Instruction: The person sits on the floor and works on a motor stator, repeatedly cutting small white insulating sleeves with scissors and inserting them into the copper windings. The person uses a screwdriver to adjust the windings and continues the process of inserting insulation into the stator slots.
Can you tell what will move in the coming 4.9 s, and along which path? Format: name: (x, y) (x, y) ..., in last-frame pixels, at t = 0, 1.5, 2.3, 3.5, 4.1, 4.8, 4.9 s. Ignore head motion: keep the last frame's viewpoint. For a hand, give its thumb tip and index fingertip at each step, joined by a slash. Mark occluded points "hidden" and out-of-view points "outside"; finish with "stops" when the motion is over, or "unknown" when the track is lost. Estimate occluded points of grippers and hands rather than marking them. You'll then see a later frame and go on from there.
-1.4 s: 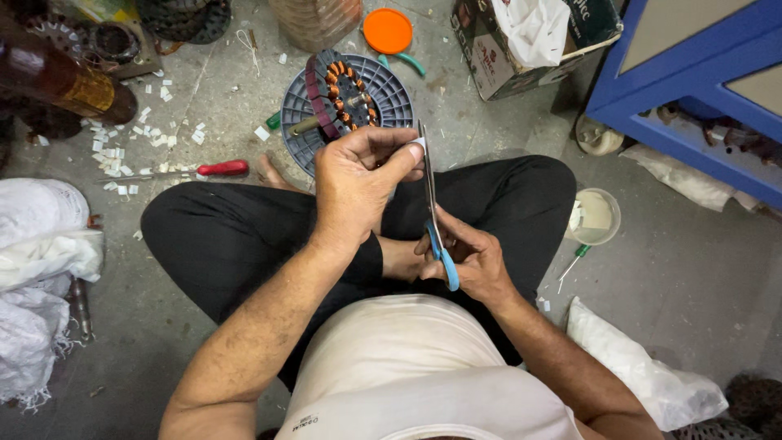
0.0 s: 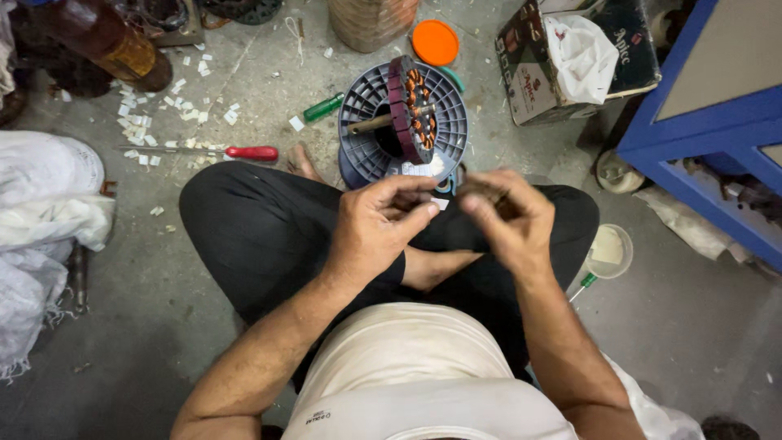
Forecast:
small white insulating sleeve: (439, 203) (445, 215) (427, 215) (396, 116) (385, 112) stops
left hand: (432, 209)/(431, 185) (442, 229)/(440, 210) (421, 221)/(422, 208) (368, 127)/(373, 56) (367, 120)/(369, 61) stops
right hand: (471, 202)/(474, 182) (450, 218)/(454, 201) (439, 226)/(438, 209) (401, 129)/(406, 113) (394, 126)/(396, 113) stops

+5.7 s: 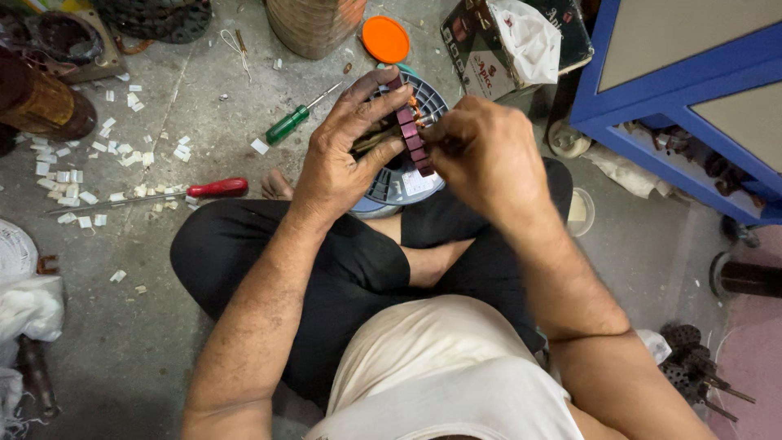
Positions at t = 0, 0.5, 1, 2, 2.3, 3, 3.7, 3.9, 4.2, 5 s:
blue-handled scissors: (447, 176) (447, 176) (447, 176) (447, 176) (447, 176) (447, 176) (447, 176) (447, 176) (447, 176) (479, 154)
small white insulating sleeve: hidden hidden hidden hidden hidden hidden hidden (561, 185) (499, 219) (571, 226)
left hand: (409, 149)/(409, 95) (401, 151)/(392, 136) (403, 151)/(395, 137) (405, 149)/(390, 122) (452, 190)/(439, 64) (469, 195)/(446, 80) (413, 175)/(410, 157) (484, 220)/(479, 203) (497, 229)/(499, 214) (573, 229)/(570, 217)
right hand: (434, 150)/(433, 137) (436, 151)/(429, 137) (433, 145)/(460, 139) (517, 164)/(522, 150) (592, 191)/(594, 184) (571, 207)/(571, 199) (590, 195)/(591, 195) (565, 190)/(566, 186) (504, 222)/(491, 220) (456, 161)/(457, 154)

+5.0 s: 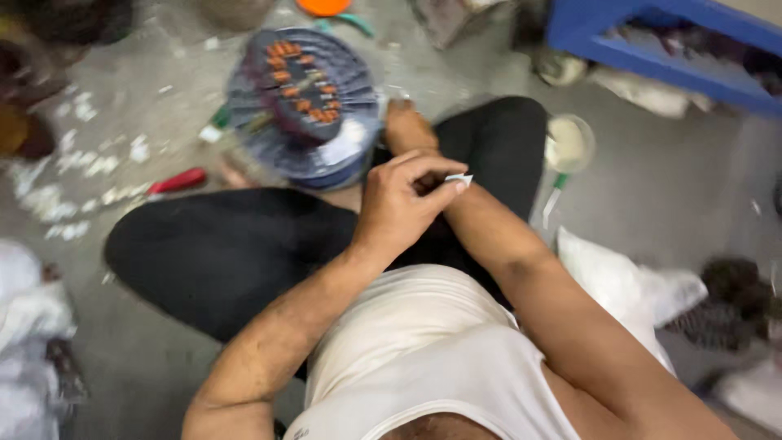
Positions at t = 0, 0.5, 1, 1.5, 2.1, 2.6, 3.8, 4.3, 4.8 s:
blue-handled scissors: (415, 104) (433, 83) (440, 126) (449, 187) (441, 187) (416, 146) (359, 149) stops
small white insulating sleeve: (459, 180) (639, 129) (573, 105) (443, 136) (431, 136) (395, 182) (333, 202) (344, 211) (340, 203)
left hand: (462, 183)/(458, 170) (644, 127)/(639, 121) (568, 110)/(566, 94) (440, 141)/(436, 126) (430, 142)/(426, 127) (390, 190)/(395, 166) (326, 211)/(326, 198) (333, 218)/(329, 205) (339, 221)/(329, 198)
right hand: (392, 117)/(393, 108) (441, 102)/(441, 92) (481, 132)/(456, 117) (454, 255)/(442, 183) (440, 255)/(439, 182) (411, 162)/(416, 121) (355, 204)/(343, 193) (360, 212)/(353, 195) (353, 200)/(342, 183)

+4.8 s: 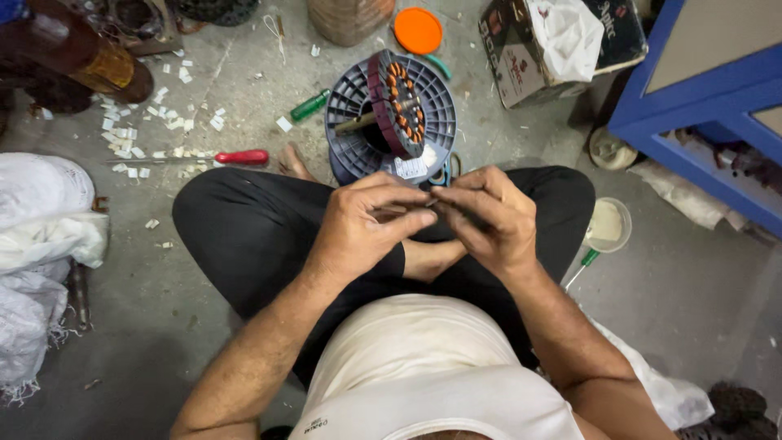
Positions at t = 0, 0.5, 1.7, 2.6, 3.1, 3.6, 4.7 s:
motor stator with copper windings: (397, 105) (397, 105) (397, 105) (391, 103) (388, 104) (386, 103) (380, 101)
small white insulating sleeve: (433, 203) (416, 197) (393, 141) (371, 114) (367, 113) (358, 110) (355, 107)
left hand: (429, 218)/(425, 196) (408, 205)/(410, 193) (353, 141)/(349, 106) (362, 135)/(346, 64) (352, 128)/(342, 60) (349, 121)/(340, 61) (346, 126)/(332, 106)
right hand: (441, 205)/(441, 186) (428, 203)/(428, 188) (398, 157)/(402, 137) (376, 128)/(381, 119) (377, 131)/(373, 122) (368, 132)/(367, 116) (368, 119)/(367, 112)

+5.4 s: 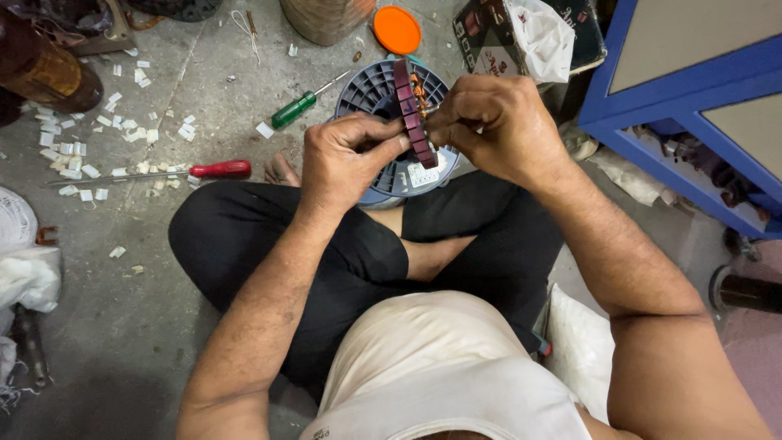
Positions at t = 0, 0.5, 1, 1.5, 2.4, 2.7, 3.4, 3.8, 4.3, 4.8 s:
blue-handled scissors: hidden (455, 175) (455, 175) (455, 175) (455, 175) (455, 175) (455, 175) (455, 175) (463, 171) (471, 147)
small white insulating sleeve: hidden hidden hidden hidden hidden (581, 183) (487, 221) (497, 229) (482, 234) (506, 198)
left hand: (406, 140)/(400, 127) (415, 140)/(402, 119) (448, 185)/(428, 60) (470, 179)/(456, 84) (461, 183)/(430, 75) (461, 181)/(453, 166) (479, 226)/(476, 215) (490, 239)/(487, 227) (479, 241)/(482, 222) (507, 204)/(503, 187)
right hand: (434, 136)/(445, 127) (443, 132)/(440, 92) (591, 172)/(601, 169) (562, 210)/(562, 204) (581, 208)/(582, 204) (588, 192)/(595, 182) (499, 225)/(504, 218) (501, 234)/(507, 221) (469, 180)/(473, 169) (468, 154)/(469, 136)

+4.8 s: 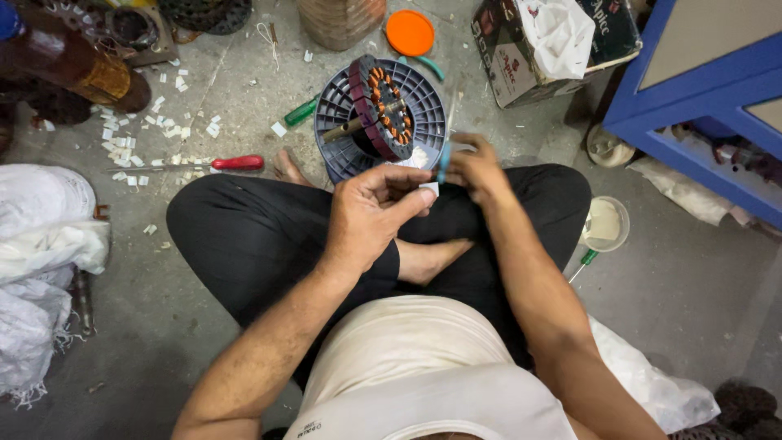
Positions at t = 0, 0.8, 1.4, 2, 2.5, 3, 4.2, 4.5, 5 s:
blue-handled scissors: (448, 144) (464, 215) (467, 194) (416, 178) (416, 178) (416, 178) (416, 178) hidden hidden
small white insulating sleeve: (429, 188) (456, 158) (432, 184) (401, 200) (414, 216) (404, 217) (395, 206) (384, 200) (374, 176)
left hand: (428, 195)/(427, 178) (452, 162)/(452, 148) (429, 191)/(437, 169) (394, 206)/(395, 185) (403, 223)/(403, 208) (395, 221)/(394, 208) (388, 213)/(388, 203) (377, 208)/(376, 196) (363, 191)/(356, 175)
right hand: (443, 151)/(453, 134) (453, 280)/(462, 214) (452, 215)/(471, 171) (445, 163)/(444, 155) (421, 220)/(425, 211) (413, 224)/(411, 205) (406, 213)/(404, 200) (399, 213)/(391, 194) (382, 193)/(378, 170)

